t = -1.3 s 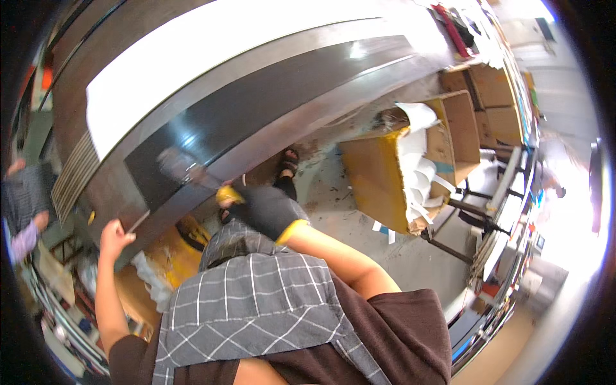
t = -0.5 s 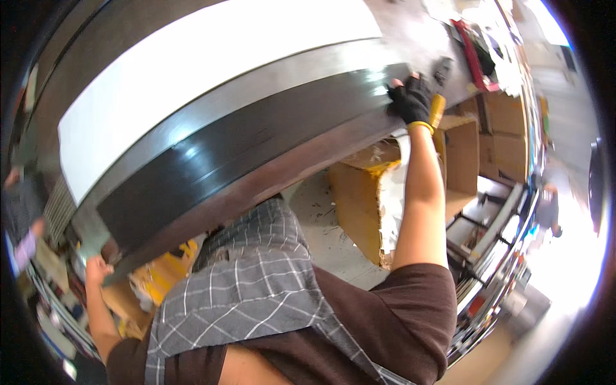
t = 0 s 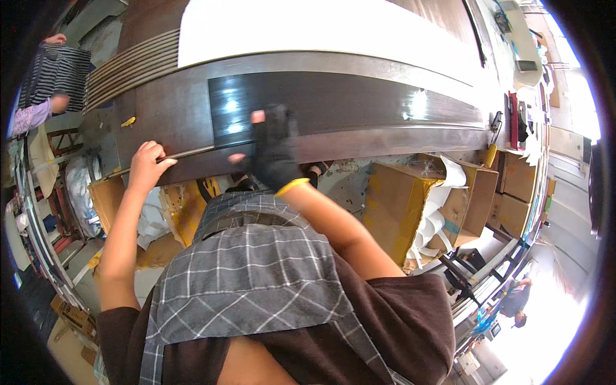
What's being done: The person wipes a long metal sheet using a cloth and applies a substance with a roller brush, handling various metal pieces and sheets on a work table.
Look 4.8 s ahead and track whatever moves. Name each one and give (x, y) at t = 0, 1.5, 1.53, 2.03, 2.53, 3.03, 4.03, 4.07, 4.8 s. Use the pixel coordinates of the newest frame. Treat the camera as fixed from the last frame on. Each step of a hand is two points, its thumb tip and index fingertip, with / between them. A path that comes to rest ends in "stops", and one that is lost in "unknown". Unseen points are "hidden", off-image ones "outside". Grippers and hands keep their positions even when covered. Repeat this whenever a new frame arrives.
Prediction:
metal rod with long black sheet: (351, 106) outside outside outside hidden hidden hidden hidden hidden
metal rod with long black sheet: hidden hidden hidden hidden (320, 58) (328, 106) (346, 120) (349, 120) (363, 105)
white backing paper strip: hidden hidden hidden hidden (315, 22) (337, 93) (369, 102) (370, 101) (346, 93)
left hand: (172, 163)/(158, 160) (102, 29)/(94, 36) (100, 31)/(92, 36) (99, 113)/(107, 118) (71, 116)/(78, 116) (108, 154)/(116, 154) (152, 162)/(144, 158) (159, 160)/(150, 156) (195, 147)/(182, 147)
right hand: (234, 162)/(262, 114) outside outside (250, 62)/(267, 25) (250, 63)/(237, 69) (298, 106)/(279, 124) (457, 119)/(473, 114) (450, 120)/(466, 110) (243, 131)/(246, 125)

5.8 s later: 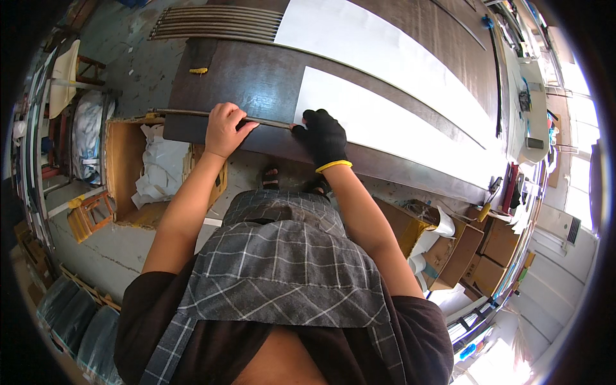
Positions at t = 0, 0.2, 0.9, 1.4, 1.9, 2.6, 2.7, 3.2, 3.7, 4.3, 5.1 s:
small iron with yellow handle: (491, 195) (491, 195) (491, 195) (491, 195) (491, 195) (491, 195) (492, 195) (462, 201) (336, 159) (486, 192) (471, 192)
metal rod with long black sheet: (399, 141) (400, 141) (333, 109) (342, 114) (404, 137) (395, 132) (395, 132) (384, 125) (391, 126) (380, 128) (379, 129)
white backing paper strip: (399, 127) (402, 127) (395, 121) (434, 141) (507, 228) (443, 228) (443, 228) hidden hidden hidden hidden
left hand: (254, 124)/(243, 118) (255, 124)/(244, 118) (253, 122)/(242, 116) (359, 138)/(358, 126) (438, 181)/(438, 163) (379, 161)/(384, 140) (330, 146)/(328, 124) (215, 111)/(210, 105) (230, 114)/(224, 109) (205, 122)/(202, 116) (213, 119)/(208, 110)
right hand: (300, 126)/(306, 123) (309, 123)/(313, 124) (391, 136)/(400, 142) (407, 182)/(440, 165) (498, 251)/(497, 252) (479, 214)/(477, 217) (477, 201)/(478, 209) (449, 208)/(446, 207) (319, 187)/(328, 170) (478, 203)/(476, 202) (457, 207)/(459, 208)

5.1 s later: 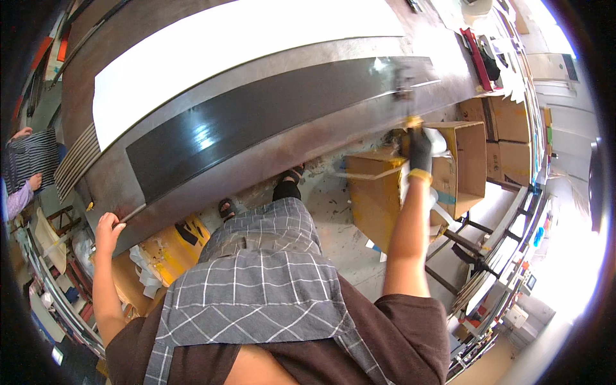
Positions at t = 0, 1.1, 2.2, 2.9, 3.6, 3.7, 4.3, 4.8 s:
small iron with yellow handle: (407, 101) (452, 97) (448, 81) (458, 78) stops
metal rod with long black sheet: (265, 109) (272, 109) (279, 103) (237, 119) (225, 135) (200, 143) (83, 41) (77, 57)
left hand: (122, 226)/(114, 225) (121, 225)/(112, 222) (120, 235)/(109, 229) (128, 227)/(119, 227) (112, 237)/(101, 236) (97, 237)/(86, 237) (38, 142)/(33, 147) (49, 155)/(41, 151)
right hand: (410, 127)/(416, 125) (457, 108)/(451, 111) (447, 89)/(446, 95) (236, 161)/(242, 116) (309, 123)/(300, 126) (300, 107)/(271, 128) (120, 42)/(134, 24) (142, 32)/(145, 45)

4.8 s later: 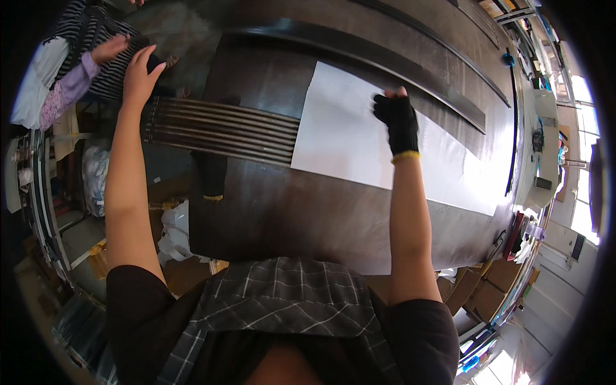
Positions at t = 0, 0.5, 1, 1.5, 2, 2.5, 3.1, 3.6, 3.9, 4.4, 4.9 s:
metal rod with long black sheet: hidden hidden (402, 185) (377, 221) (393, 230) (403, 235) (403, 243) (409, 248) (409, 249) (389, 225) (410, 238)
white backing paper strip: hidden hidden (418, 184) (390, 221) (403, 228) (412, 235) (406, 244) (410, 247) (409, 247) (445, 237) (451, 251)
left hand: (161, 62)/(153, 45) (170, 134)/(176, 134) (114, 160)/(124, 153) (160, 191)/(168, 189) (219, 235)/(211, 231) (240, 239)/(232, 232) (274, 235)/(264, 233) (277, 238)/(265, 235) (277, 237)/(265, 235) (263, 237)/(253, 234) (442, 266)/(431, 257)
right hand: (402, 91)/(384, 95) (271, 181)/(297, 146) (416, 205)/(395, 187) (377, 249)/(358, 257) (427, 243)/(448, 239) (455, 245)/(470, 240) (305, 255)/(313, 238) (321, 241)/(326, 237) (323, 241)/(326, 234) (457, 279)/(456, 280) (416, 247)/(437, 243)

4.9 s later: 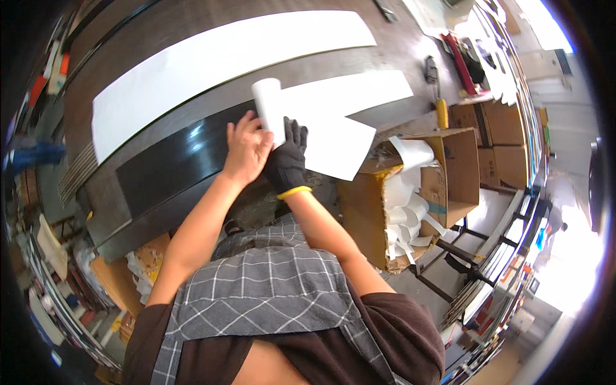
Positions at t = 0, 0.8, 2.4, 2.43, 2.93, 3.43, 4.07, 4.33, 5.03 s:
small iron with yellow handle: (436, 89) (436, 89) (389, 111) (408, 109) (159, 211) (397, 104) (143, 216) (344, 117) (138, 227)
metal rod with long black sheet: (217, 140) (288, 115) (248, 126) (251, 125) (236, 130) (245, 133) (239, 131) (242, 135) (239, 128)
white backing paper strip: (322, 116) (415, 162) hidden hidden hidden hidden hidden hidden hidden
left hand: (275, 137)/(270, 139) (269, 185)/(261, 158) (117, 231)/(111, 231) (117, 231)/(110, 231) (120, 230)/(111, 230) (117, 234)/(108, 233) (120, 231)/(110, 229) (119, 237)/(109, 235) (120, 230)/(110, 228)
right hand: (262, 144)/(281, 121) (423, 155)/(439, 162) (394, 133)/(396, 131) (404, 128)/(404, 128) (191, 227)/(198, 211) (398, 125)/(399, 127) (173, 229)/(177, 212) (347, 153)/(357, 146) (165, 241)/(169, 225)

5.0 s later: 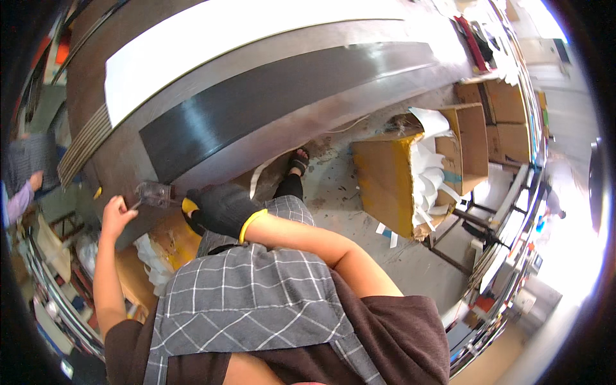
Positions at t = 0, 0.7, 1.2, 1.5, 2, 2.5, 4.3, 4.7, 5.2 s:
small iron with yellow handle: (167, 197) (450, 62) stops
metal rod with long black sheet: (269, 91) (274, 102) (264, 100) (247, 103) (223, 122) (116, 25) hidden hidden hidden
metal rod with paper-backed sheet: hidden hidden hidden hidden hidden hidden (222, 96) (232, 103) (268, 90)
left hand: (133, 215)/(120, 214) (125, 235)/(114, 230) (132, 224)/(122, 224) (138, 214)/(128, 216) (122, 234)/(110, 235) (44, 144)/(39, 151) (90, 230)/(97, 228) (103, 230)/(99, 233) (114, 231)/(108, 230)
right hand: (201, 214)/(203, 195) (444, 68)/(450, 75) (327, 96)/(341, 63) (155, 224)/(144, 180) (297, 109)/(305, 113) (145, 13)/(144, 17) (210, 116)/(195, 136) (196, 144)/(215, 117) (387, 61)/(407, 53)

